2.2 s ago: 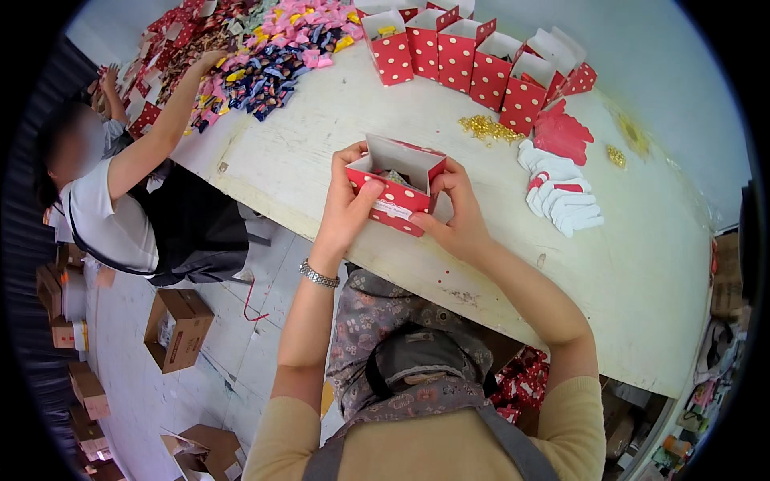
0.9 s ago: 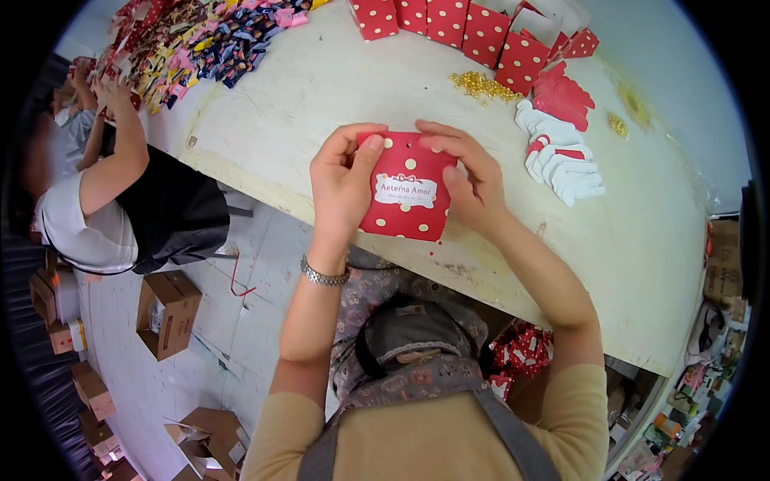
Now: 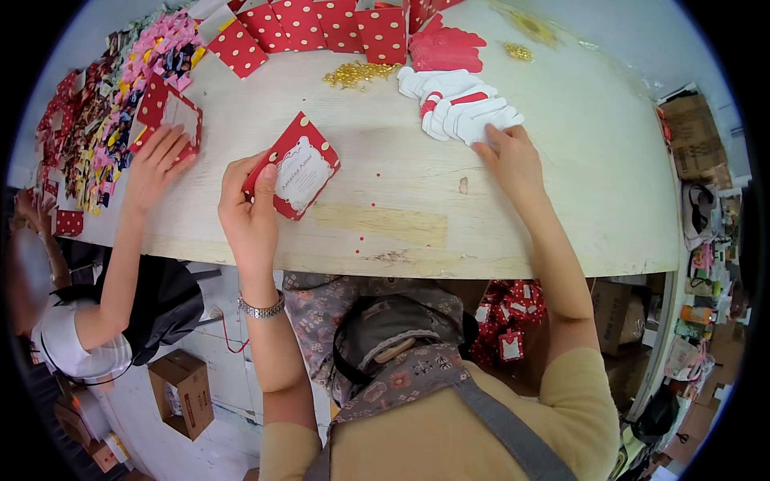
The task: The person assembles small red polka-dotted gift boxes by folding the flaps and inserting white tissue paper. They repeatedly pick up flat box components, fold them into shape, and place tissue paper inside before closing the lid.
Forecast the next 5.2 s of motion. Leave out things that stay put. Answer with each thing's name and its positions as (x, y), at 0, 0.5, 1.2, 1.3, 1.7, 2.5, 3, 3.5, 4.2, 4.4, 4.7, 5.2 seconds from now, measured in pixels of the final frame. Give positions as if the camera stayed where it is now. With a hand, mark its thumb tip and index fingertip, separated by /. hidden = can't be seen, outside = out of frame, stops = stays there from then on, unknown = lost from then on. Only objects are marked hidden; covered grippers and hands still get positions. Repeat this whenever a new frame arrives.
red polka-dot gift box: (296, 168) (300, 171) (304, 169) (305, 169) (301, 166) (307, 157) (298, 170) (284, 167) (286, 164) (283, 174) (284, 168) (291, 168)
red paper handle strip: (503, 123) (330, 109) (267, 146) (268, 150) (277, 152) (298, 133) (312, 151) (278, 176) (265, 201) (272, 203) (276, 205) (283, 197)
gold split pin: hidden hidden hidden hidden (297, 171) (299, 172) (302, 164) (296, 170) (287, 180) (285, 182) (288, 182) (294, 182)
left hand: (270, 168)/(262, 157) (274, 166)/(263, 147) (288, 167)/(273, 160) (289, 169)/(274, 161) (296, 172)/(279, 161) (309, 180)/(288, 165) (269, 176)/(265, 165) (262, 174)/(269, 158) (270, 212)/(268, 186) (274, 214)/(273, 186) (286, 206)/(279, 192) (293, 201)/(287, 189)
right hand: (483, 143)/(490, 134) (376, 149)/(372, 148) (354, 94)/(362, 88) (359, 91)/(363, 84) (319, 171)/(311, 166) (314, 172)/(307, 162) (311, 169)/(308, 149) (299, 188)/(303, 170) (300, 196)/(302, 173) (304, 194)/(300, 178) (304, 192)/(303, 180) (308, 189)/(311, 174)

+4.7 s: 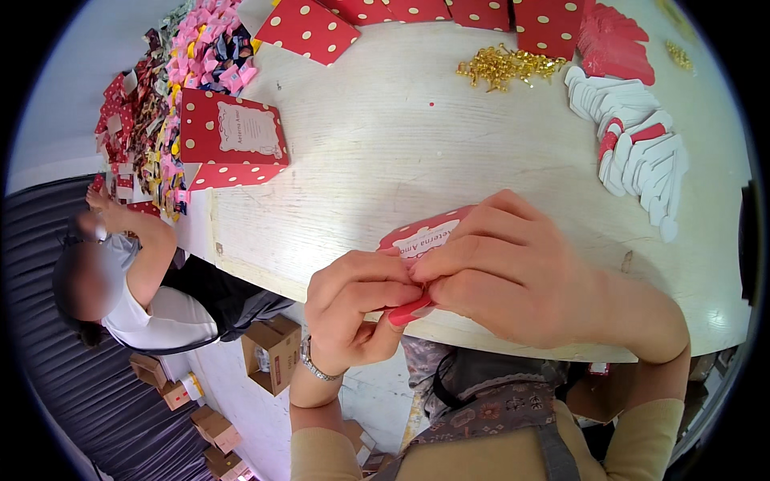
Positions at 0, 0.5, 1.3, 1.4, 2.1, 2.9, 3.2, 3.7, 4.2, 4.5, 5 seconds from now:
red polka-dot gift box: (419, 248) (431, 260) (579, 404) (603, 435) hidden hidden hidden hidden hidden hidden hidden
red polka-dot gift box: (233, 137) (233, 137) (233, 137) (233, 137) (407, 217) (438, 237) (436, 221) (438, 222) (446, 228) (437, 231) (446, 248)
red paper handle strip: (409, 311) (419, 307) (601, 356) (601, 414) hidden hidden hidden hidden hidden hidden hidden
left hand: (419, 295)/(412, 288) (429, 292)/(425, 290) (338, 236)/(258, 197) (253, 188)/(206, 178) (428, 282)/(341, 199) (463, 289)/(343, 230) (405, 280)/(360, 245) (378, 251)/(383, 235) (387, 221)/(398, 223) (384, 220)/(367, 195) (391, 231)/(372, 211)
right hand: (449, 296)/(450, 290) (457, 303)/(467, 298) (606, 372)/(599, 357) (603, 397)/(596, 370) (458, 265)/(466, 244) (491, 288)/(491, 272) (472, 266)/(490, 203) (471, 251)/(482, 215) (471, 224)/(480, 206) (458, 215)/(460, 158) (467, 220)/(457, 187)

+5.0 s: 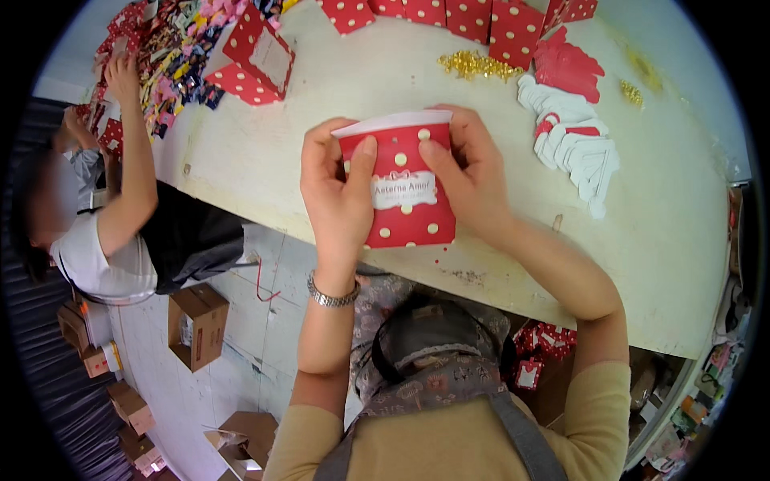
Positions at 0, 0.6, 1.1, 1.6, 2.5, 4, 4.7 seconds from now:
red polka-dot gift box: (402, 184) (403, 188) (396, 179) (393, 165) (393, 171) (377, 168) (383, 155)
red paper handle strip: hidden hidden hidden hidden (569, 152) (385, 119) (387, 149)
left hand: (368, 139)/(356, 122) (345, 129)/(379, 136) (360, 129)/(342, 118) (343, 148)/(342, 137) (377, 141)/(372, 135) (385, 156)/(368, 140) (386, 155)/(376, 143)
right hand: (428, 145)/(425, 120) (438, 155)/(425, 169) (427, 156)/(428, 150) (496, 224)/(500, 211) (592, 203)/(587, 194) (414, 171)/(407, 157) (406, 164)/(404, 153)

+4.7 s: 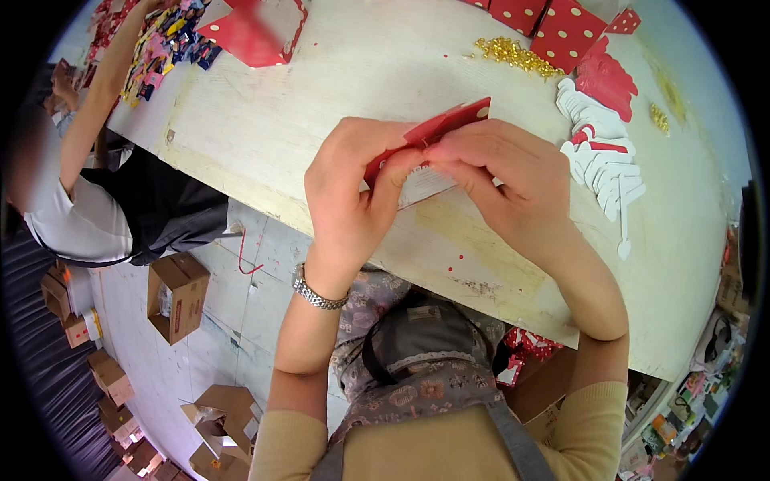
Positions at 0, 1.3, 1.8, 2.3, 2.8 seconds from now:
red polka-dot gift box: (431, 154) (422, 174) (414, 150) (408, 148) (403, 165)
red paper handle strip: (421, 139) (400, 100) (383, 176) (383, 180) (389, 205)
gold split pin: (426, 161) (421, 170) (411, 166) (390, 183) (409, 177)
left hand: (416, 146)/(410, 131) (374, 123)/(406, 106) (374, 170)/(373, 150) (379, 177)/(372, 155) (385, 205)/(395, 165)
right hand: (441, 162)/(442, 149) (433, 179)/(448, 158) (420, 208)/(442, 176) (416, 205)/(438, 170) (424, 204)/(436, 176)

